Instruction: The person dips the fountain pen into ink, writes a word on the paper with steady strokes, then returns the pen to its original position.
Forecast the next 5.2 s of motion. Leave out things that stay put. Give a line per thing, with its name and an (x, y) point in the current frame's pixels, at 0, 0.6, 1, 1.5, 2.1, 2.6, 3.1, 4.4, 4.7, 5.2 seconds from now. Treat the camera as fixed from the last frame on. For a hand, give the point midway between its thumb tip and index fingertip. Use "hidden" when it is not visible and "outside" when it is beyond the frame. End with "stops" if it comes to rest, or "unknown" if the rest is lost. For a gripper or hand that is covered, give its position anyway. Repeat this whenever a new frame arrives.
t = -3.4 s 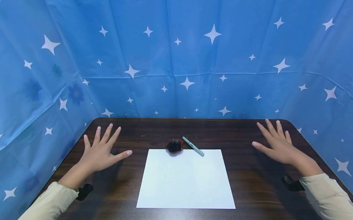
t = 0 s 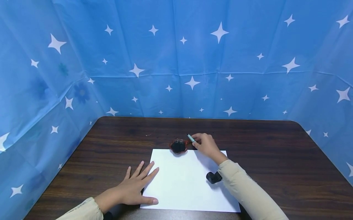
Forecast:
light teal fountain pen: (194, 142) (198, 141) (198, 140) (201, 136) (205, 131) (202, 133) (194, 137) (184, 138) (188, 136) (187, 137)
right hand: (187, 138) (187, 132) (188, 129) (188, 130) (190, 130) (186, 133) (180, 140) (176, 144) (179, 143) (179, 144)

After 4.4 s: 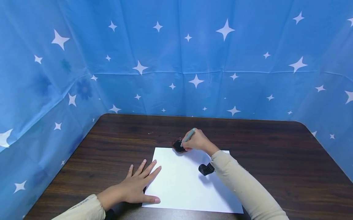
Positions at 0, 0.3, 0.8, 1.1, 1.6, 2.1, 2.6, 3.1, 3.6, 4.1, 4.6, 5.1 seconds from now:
light teal fountain pen: (188, 137) (191, 136) (190, 136) (190, 136) (190, 137) (187, 138) (188, 137) (190, 137) (199, 137) (203, 151) (196, 157) (191, 157)
right hand: (179, 142) (182, 142) (182, 143) (181, 142) (181, 143) (180, 143) (181, 142) (181, 141) (186, 141) (188, 154) (183, 159) (182, 161)

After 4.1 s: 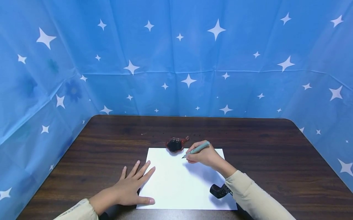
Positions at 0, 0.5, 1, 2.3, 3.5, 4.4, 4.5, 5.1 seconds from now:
light teal fountain pen: (196, 150) (189, 156) (185, 157) (193, 157) (205, 157) (193, 148) stops
right hand: (181, 153) (177, 159) (176, 160) (183, 160) (193, 161) (183, 151) stops

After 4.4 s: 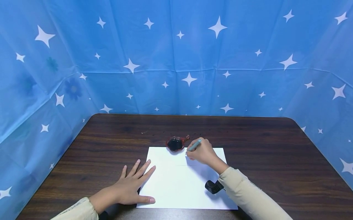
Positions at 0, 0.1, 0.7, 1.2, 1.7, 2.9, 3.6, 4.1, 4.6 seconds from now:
light teal fountain pen: (194, 147) (193, 147) (193, 149) (195, 150) (195, 152) (196, 160) (192, 168) (186, 174) (186, 174)
right hand: (184, 150) (183, 150) (183, 151) (183, 152) (184, 154) (185, 161) (181, 169) (176, 174) (175, 174)

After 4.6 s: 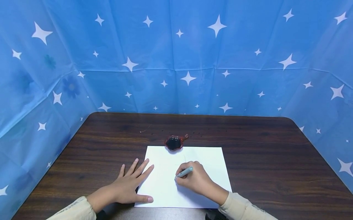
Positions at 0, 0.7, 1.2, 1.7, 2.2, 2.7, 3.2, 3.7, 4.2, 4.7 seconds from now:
light teal fountain pen: (184, 173) (196, 162) (195, 163) (195, 164) (199, 168) (203, 173) (208, 176) (208, 176) (209, 174) (220, 151)
right hand: (173, 173) (185, 162) (184, 163) (184, 164) (187, 167) (190, 172) (194, 176) (195, 176) (195, 172) (202, 150)

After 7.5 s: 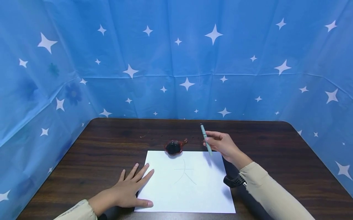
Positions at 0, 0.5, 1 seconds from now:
light teal fountain pen: (206, 139) (193, 142) hidden
right hand: (199, 134) (188, 140) unknown

